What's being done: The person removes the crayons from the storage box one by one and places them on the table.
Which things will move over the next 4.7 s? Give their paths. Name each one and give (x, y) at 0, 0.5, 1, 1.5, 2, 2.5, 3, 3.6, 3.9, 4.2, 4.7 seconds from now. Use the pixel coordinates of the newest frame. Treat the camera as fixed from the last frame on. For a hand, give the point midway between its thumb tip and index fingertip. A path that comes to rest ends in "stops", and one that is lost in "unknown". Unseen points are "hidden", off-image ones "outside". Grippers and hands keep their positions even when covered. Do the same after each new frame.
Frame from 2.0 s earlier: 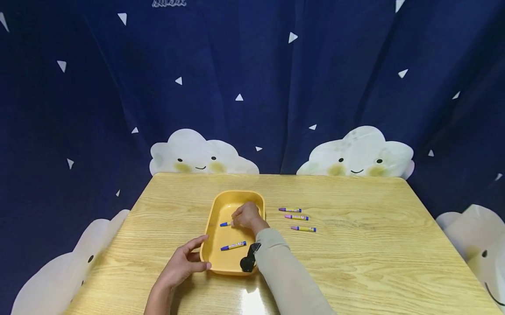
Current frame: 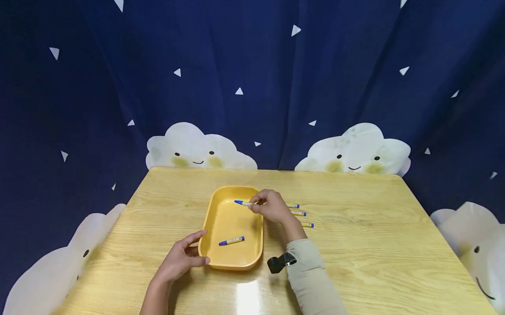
blue crayon: (247, 204) (266, 212) (282, 219) (297, 224) (310, 230) (312, 234) stops
right hand: (252, 207) (270, 213) (286, 220) (300, 225) (314, 231) (316, 236) (315, 236) (306, 222) (285, 215) (266, 213) (240, 217)

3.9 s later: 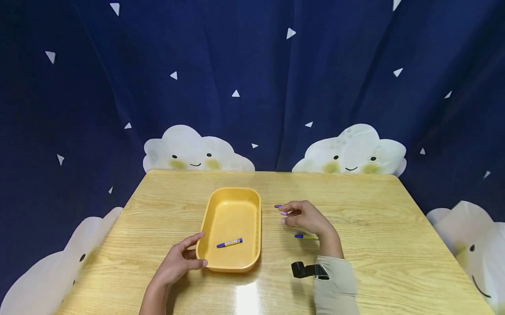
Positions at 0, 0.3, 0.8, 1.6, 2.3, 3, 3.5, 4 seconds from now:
right hand: (282, 216) (263, 214) (237, 218) (228, 234) (226, 240) (230, 241) (231, 235) (235, 232)

